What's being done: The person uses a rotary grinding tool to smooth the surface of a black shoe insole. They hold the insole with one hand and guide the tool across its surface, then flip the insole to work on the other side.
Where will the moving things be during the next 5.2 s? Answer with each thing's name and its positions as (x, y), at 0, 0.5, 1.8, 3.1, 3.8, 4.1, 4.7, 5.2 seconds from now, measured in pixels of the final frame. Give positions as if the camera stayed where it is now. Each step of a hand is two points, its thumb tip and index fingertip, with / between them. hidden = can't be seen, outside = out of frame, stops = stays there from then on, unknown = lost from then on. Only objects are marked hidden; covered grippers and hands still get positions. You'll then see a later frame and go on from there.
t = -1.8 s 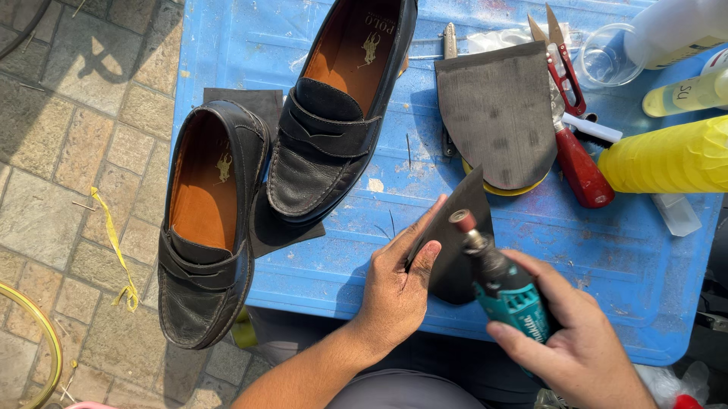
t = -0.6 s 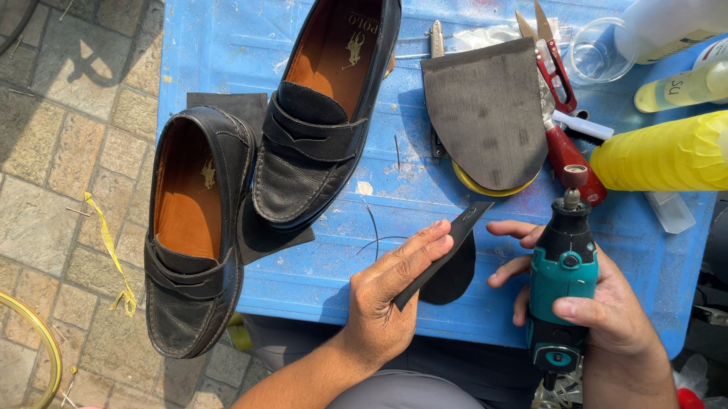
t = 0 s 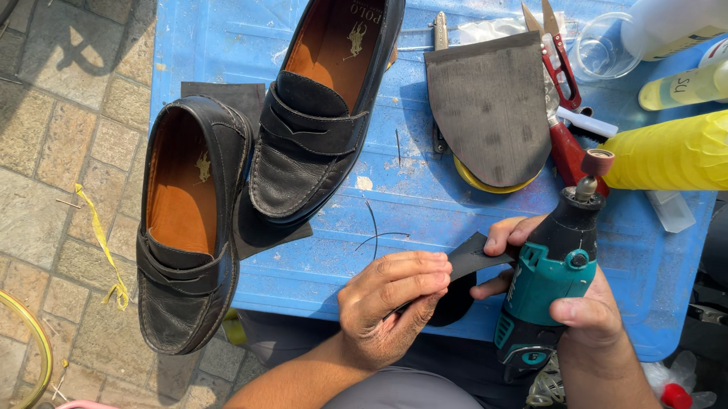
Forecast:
teal and black rotary tool: (551, 278) (548, 283) (502, 284) (506, 277) (494, 265) (474, 273) (490, 266) (480, 276)
black rubber insole piece: (460, 270) (459, 275) (437, 257) (434, 245) stops
left hand: (448, 288)/(443, 277) (453, 310)/(433, 310) (405, 234)/(428, 219) (385, 222)/(413, 192) (398, 224)/(438, 213) (396, 219)/(432, 209) (402, 229)/(435, 213) (404, 228)/(437, 211)
right hand: (564, 302)/(514, 232) (564, 308)/(514, 239) (480, 311)/(499, 241) (482, 304)/(506, 242) (465, 287)/(491, 224) (452, 302)/(474, 233) (463, 290)/(488, 224) (457, 302)/(477, 232)

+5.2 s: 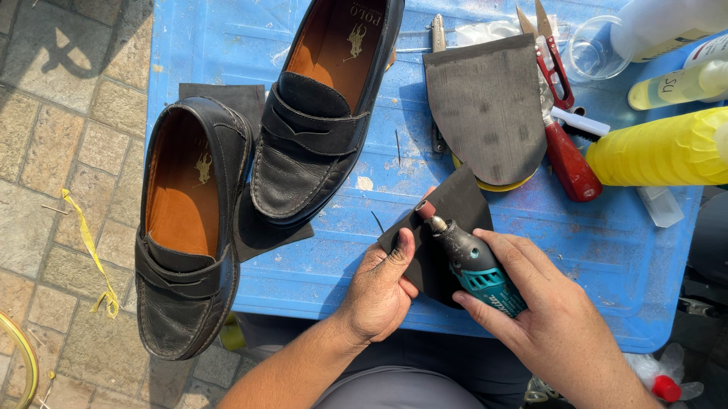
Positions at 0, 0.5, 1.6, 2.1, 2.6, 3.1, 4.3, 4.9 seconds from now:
teal and black rotary tool: (480, 274) (490, 266) (482, 270) (472, 274) (464, 285) (467, 281) (450, 272) (453, 276)
black rubber insole piece: (433, 241) (435, 241) (434, 238) (434, 233) (444, 224) (444, 224) (433, 210) (437, 207)
left hand: (403, 228)/(435, 211) (404, 230)/(433, 195) (403, 231)/(431, 201) (421, 250)/(436, 231) (407, 272)/(420, 247) (413, 267)/(417, 236) (361, 229)/(403, 192) (419, 266)/(417, 211)
right hand: (457, 300)/(476, 230) (469, 294)/(490, 228) (465, 301)/(484, 232) (452, 302)/(472, 233) (449, 316)/(460, 245) (448, 308)/(466, 237) (434, 301)/(448, 228) (437, 306)/(449, 232)

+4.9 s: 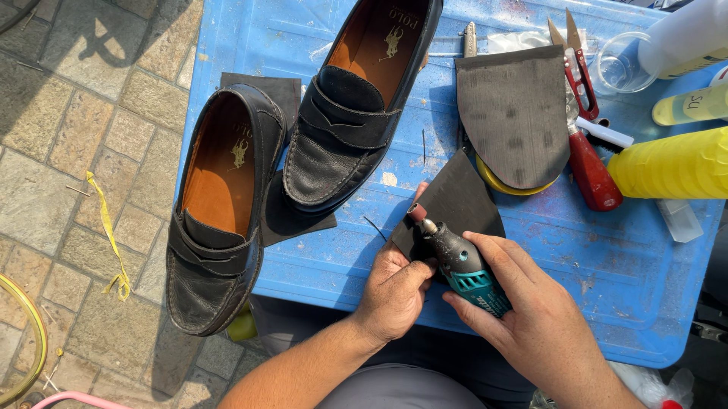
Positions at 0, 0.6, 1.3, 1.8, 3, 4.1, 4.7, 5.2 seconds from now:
teal and black rotary tool: (468, 276) (499, 274) (470, 285) (469, 285) (503, 267) (496, 263) (499, 262) (489, 273)
black rubber insole piece: (453, 210) (448, 219) (458, 213) (459, 212) (429, 257) stops
left hand: (432, 267)/(433, 213) (433, 251)/(433, 259) (422, 255)/(426, 246) (419, 261)/(423, 256) (411, 255)/(424, 224) (413, 259)/(426, 224) stops
right hand: (449, 305)/(466, 233) (471, 299)/(492, 229) (453, 317)/(460, 242) (453, 316)/(461, 240) (479, 291)/(498, 230) (472, 290)/(493, 222) (473, 286)/(497, 219) (467, 297)/(488, 230)

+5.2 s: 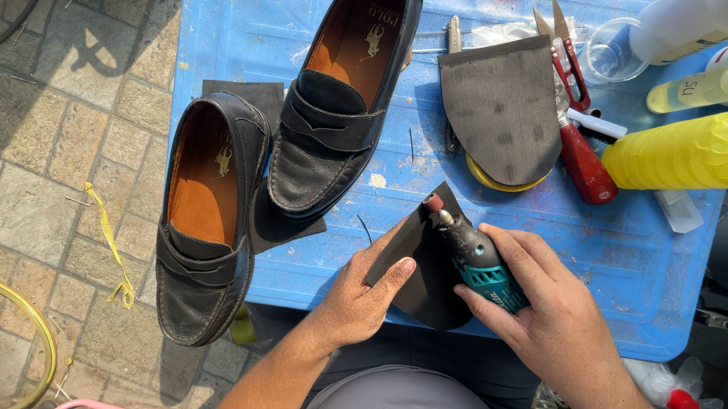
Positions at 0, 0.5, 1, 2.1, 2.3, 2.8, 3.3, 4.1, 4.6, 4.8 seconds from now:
teal and black rotary tool: (485, 272) (521, 276) (517, 280) (564, 254) (591, 282) (610, 276) (609, 265) (625, 276) (638, 285) (644, 289)
black rubber insole piece: (425, 261) (443, 258) (449, 261) (422, 253) (429, 231) (422, 263) (432, 244) (413, 243) (414, 240) (410, 236)
black rubber insole piece with scuff marks: (500, 108) (500, 108) (500, 108) (500, 108) (500, 108) (500, 108) (500, 108) (500, 108) (508, 107) (599, 130)
left hand: (410, 263)/(420, 224) (424, 267)/(431, 210) (422, 272)/(438, 214) (533, 360)/(519, 300) (474, 292)/(466, 250) (424, 234)/(412, 184) (405, 220)/(405, 187) (401, 220)/(401, 201) (395, 228)/(401, 202) (374, 222)/(393, 200)
right hand: (464, 297)/(483, 227) (492, 297)/(524, 228) (489, 301)/(520, 237) (571, 221)/(539, 194) (546, 274)/(564, 214) (566, 284)/(608, 224) (563, 277)/(609, 222) (547, 189)/(574, 152) (533, 89)/(583, 34) (633, 143)/(636, 126)

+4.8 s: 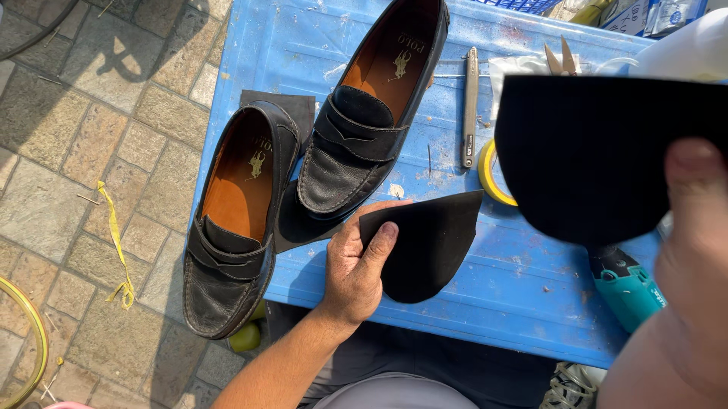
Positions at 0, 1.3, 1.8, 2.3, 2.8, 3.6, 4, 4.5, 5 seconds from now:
black rubber insole piece: (423, 244) (467, 283) (469, 287) (463, 294) (460, 302) (462, 294) (466, 300) (464, 303) (460, 305)
black rubber insole piece with scuff marks: (603, 153) (486, 274) (486, 279) (485, 285) (484, 293) (485, 282) (487, 291) stops
left hand: (390, 229)/(407, 211) (462, 313)/(463, 280) (463, 317)/(463, 287) (457, 315)/(458, 289) (448, 313)/(450, 294) (458, 328)/(451, 306) (466, 343)/(455, 319) (473, 339)/(461, 317) (480, 331)/(471, 303)
right hand: (632, 168)/(635, 153) (486, 285)/(503, 258) (483, 279)/(500, 267) (494, 313)/(502, 271) (483, 322)/(489, 286) (472, 323)/(504, 291) (491, 334)/(497, 297) (487, 326)/(503, 305) (487, 316)/(515, 295)

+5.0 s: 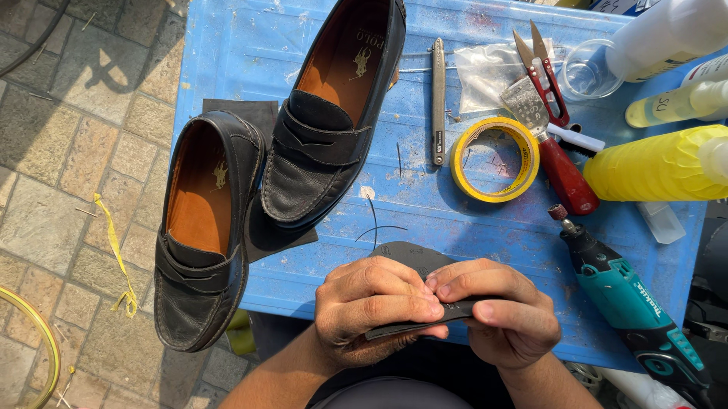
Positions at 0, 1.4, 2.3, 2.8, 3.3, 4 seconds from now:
teal and black rotary tool: (621, 295) (621, 295) (602, 289) (553, 293) (496, 241) (622, 252)
black rubber insole piece: (432, 309) (288, 160) (256, 35) stops
black rubber insole piece with scuff marks: (444, 304) (473, 196) (461, 189) (461, 189) (461, 189) (470, 208)
left hand: (452, 336)/(439, 308) (285, 186)/(239, 121) (233, 94)/(195, 17) (491, 395)/(481, 300) (479, 342)/(435, 232) (468, 165)/(484, 138)
right hand: (462, 318)/(489, 297) (476, 238)/(535, 180) (581, 323)/(627, 282) (551, 305)/(516, 265) (493, 215)/(470, 178) (579, 274)/(616, 218)

